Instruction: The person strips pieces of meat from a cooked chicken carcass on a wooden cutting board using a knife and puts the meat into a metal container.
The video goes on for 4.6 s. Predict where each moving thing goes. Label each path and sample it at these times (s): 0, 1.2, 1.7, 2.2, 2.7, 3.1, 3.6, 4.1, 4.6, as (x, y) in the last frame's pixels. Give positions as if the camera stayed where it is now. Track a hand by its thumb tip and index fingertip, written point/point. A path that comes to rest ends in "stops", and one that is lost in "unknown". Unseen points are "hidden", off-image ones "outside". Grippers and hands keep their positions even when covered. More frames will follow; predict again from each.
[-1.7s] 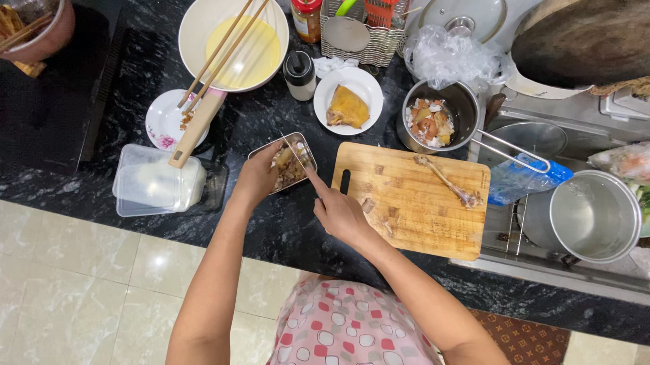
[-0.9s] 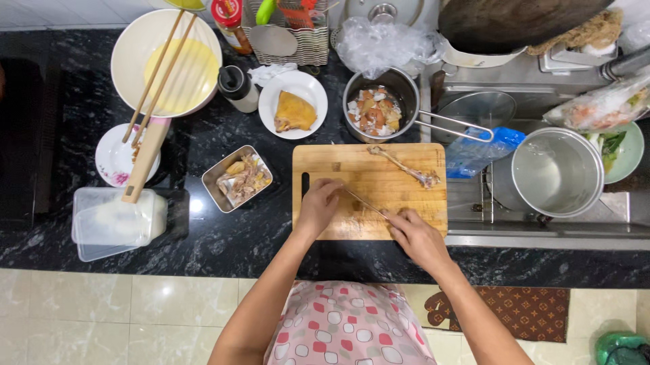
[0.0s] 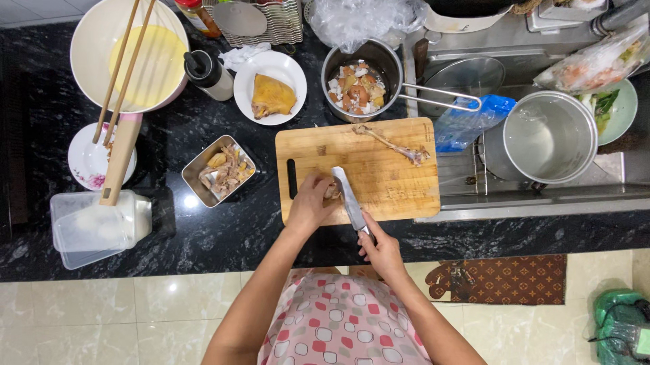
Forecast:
kitchen knife with wooden handle: (352, 206) (245, 192) (248, 191) (292, 180) (371, 188) (381, 193) (377, 203) (365, 211) (362, 193)
cooked chicken piece with yellow skin: (272, 96) (272, 96) (272, 96) (272, 96) (272, 103) (285, 135) (322, 163) (328, 161) (321, 161)
bunch of small chicken meat scraps: (332, 191) (237, 164) hidden hidden hidden hidden hidden hidden hidden
left hand: (338, 203)/(331, 179) (220, 178)/(220, 166) (216, 185)/(221, 171) (242, 150)/(227, 122) (266, 116)/(276, 87) (280, 143)/(293, 117) (321, 167)/(316, 148) (314, 154)/(312, 150) (306, 159)/(303, 155)
right hand: (361, 235)/(363, 212) (252, 208)/(248, 180) (251, 203)/(249, 175) (302, 206)/(300, 175) (380, 224)/(380, 200) (390, 225)/(389, 198) (388, 232)/(387, 203) (383, 240)/(376, 213) (377, 223)/(373, 192)

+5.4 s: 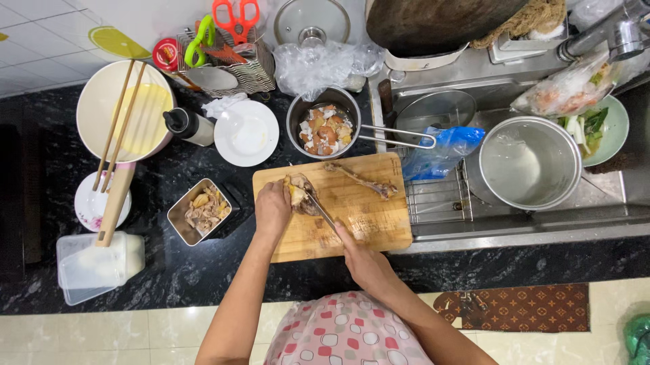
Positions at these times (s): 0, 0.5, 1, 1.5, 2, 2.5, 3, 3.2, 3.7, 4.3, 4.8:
kitchen knife with wooden handle: (326, 216) (330, 219) (347, 229) (350, 221) (339, 224) (323, 220) (340, 232) (342, 229) (346, 216) (331, 210) (331, 214)
cooked chicken piece with yellow skin: (300, 194) (297, 194) (313, 199) (317, 204) (319, 204) (306, 205) (306, 210) (312, 209) (320, 197) (317, 193) (318, 192)
left hand: (286, 188)/(283, 182) (283, 186)/(288, 185) (305, 188)/(302, 190) (311, 193)/(308, 190) (306, 195)/(304, 195) (290, 208)/(289, 210) (303, 214)/(310, 198) (308, 210)/(309, 199) (314, 206)/(306, 196) stops
right hand: (347, 252)/(342, 220) (347, 253)/(344, 220) (357, 250)/(351, 220) (370, 250)/(363, 217) (362, 259)/(353, 223) (346, 251)/(336, 222) (367, 266)/(358, 230) (363, 263)/(357, 228) (360, 248)/(360, 214) (342, 237)/(341, 207) (355, 248)/(344, 218)

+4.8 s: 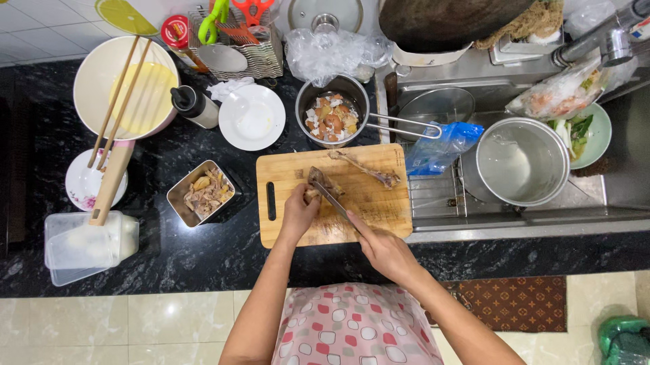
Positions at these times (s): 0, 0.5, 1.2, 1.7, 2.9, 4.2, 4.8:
kitchen knife with wooden handle: (338, 206) (331, 200) (324, 195) (322, 197) (344, 231) (342, 232) (333, 216)
cooked chicken piece with yellow skin: (323, 186) (327, 187) (321, 189) (317, 192) (321, 205) (321, 205) (315, 194)
strip of chicken meat and skin: hidden hidden (308, 221) (300, 234) (310, 224) (310, 227) (297, 218)
left hand: (318, 198)/(314, 190) (320, 204)/(316, 199) (314, 223)/(311, 220) (304, 237)/(301, 234) (305, 233)/(311, 226) (304, 234)/(312, 227) (282, 230)/(292, 218)
right hand: (361, 240)/(351, 210) (353, 231)/(341, 203) (345, 226)/(337, 196) (341, 228)/(334, 198) (380, 249)/(353, 232) (385, 255)/(351, 237) (360, 237)/(343, 214)

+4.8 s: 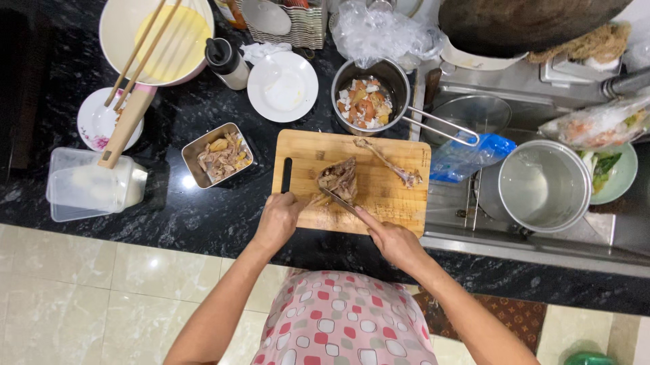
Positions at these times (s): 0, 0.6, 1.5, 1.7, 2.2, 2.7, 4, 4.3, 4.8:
kitchen knife with wooden handle: (348, 207) (353, 211) (354, 216) (352, 212) (343, 213) (345, 211) (338, 217) (339, 209) (336, 206)
cooked chicken piece with yellow skin: (338, 181) (344, 185) (352, 180) stops
strip of chicken meat and skin: (314, 202) (305, 205) (310, 192) (312, 192) (301, 204) (265, 217) (308, 194) (308, 187) (314, 189)
left hand: (296, 210)/(308, 200) (284, 218)/(296, 207) (310, 195)/(306, 197) (313, 193)/(310, 197) (299, 210)/(301, 214) (267, 221)/(272, 214) (302, 199)/(302, 196) (302, 194)/(304, 188) (302, 200)/(307, 191)
right hand: (371, 233)/(360, 207) (375, 238)/(365, 211) (373, 253)/(369, 221) (370, 250)/(368, 218) (359, 242)/(355, 211) (362, 244)/(356, 215) (356, 247)/(350, 217) (360, 242)/(351, 214) (357, 237)/(349, 210)

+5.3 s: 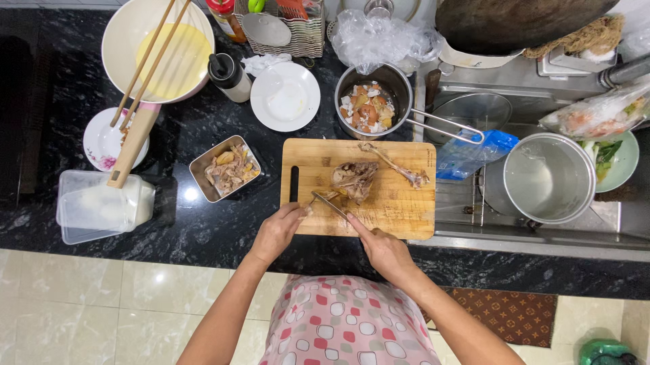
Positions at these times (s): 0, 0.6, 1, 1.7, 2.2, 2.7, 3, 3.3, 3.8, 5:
kitchen knife with wooden handle: (339, 211) (351, 215) (357, 220) (313, 206) (333, 219) (347, 216) (334, 225) (333, 218) (337, 216) (353, 208)
strip of chicken meat and skin: (308, 209) (271, 212) (303, 205) (311, 202) (281, 202) (315, 206) (313, 204) (301, 212) (296, 198) (323, 206)
left hand: (299, 220)/(304, 210) (268, 216)/(271, 205) (296, 204)/(295, 197) (307, 207)/(304, 206) (281, 199)/(279, 198) (312, 208)/(311, 201) (309, 212)/(306, 203) (306, 212)/(303, 206) (301, 199)/(299, 195) (321, 213)/(317, 198)
right hand: (361, 240)/(351, 214) (374, 247)/(364, 219) (378, 256)/(372, 224) (338, 232)/(324, 209) (350, 243)/(342, 213) (363, 246)/(359, 215) (358, 257)/(349, 228) (359, 249)/(345, 222) (355, 248)/(349, 218) (366, 238)/(364, 206)

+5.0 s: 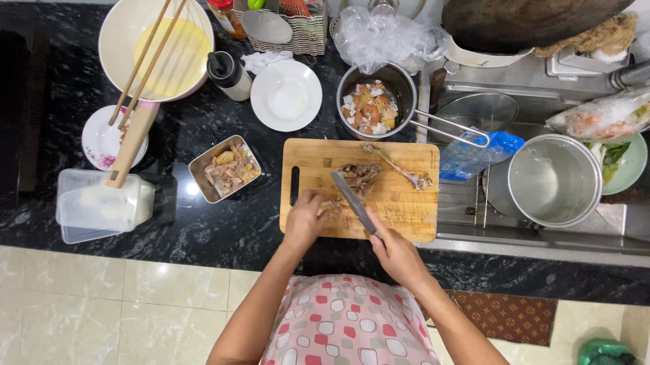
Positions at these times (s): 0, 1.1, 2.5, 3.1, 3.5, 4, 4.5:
kitchen knife with wooden handle: (360, 210) (409, 214) (398, 232) (387, 203) (374, 207) (363, 195) (383, 224)
left hand: (327, 214)/(323, 198) (345, 208)/(341, 200) (343, 183)/(343, 172) (352, 177)/(348, 171) (346, 181)/(341, 179) stops
right hand: (372, 240)/(370, 208) (415, 247)/(424, 215) (409, 263)/(408, 230) (397, 236)/(400, 203) (388, 243)/(390, 211) (375, 236)/(377, 203) (397, 260)/(398, 227)

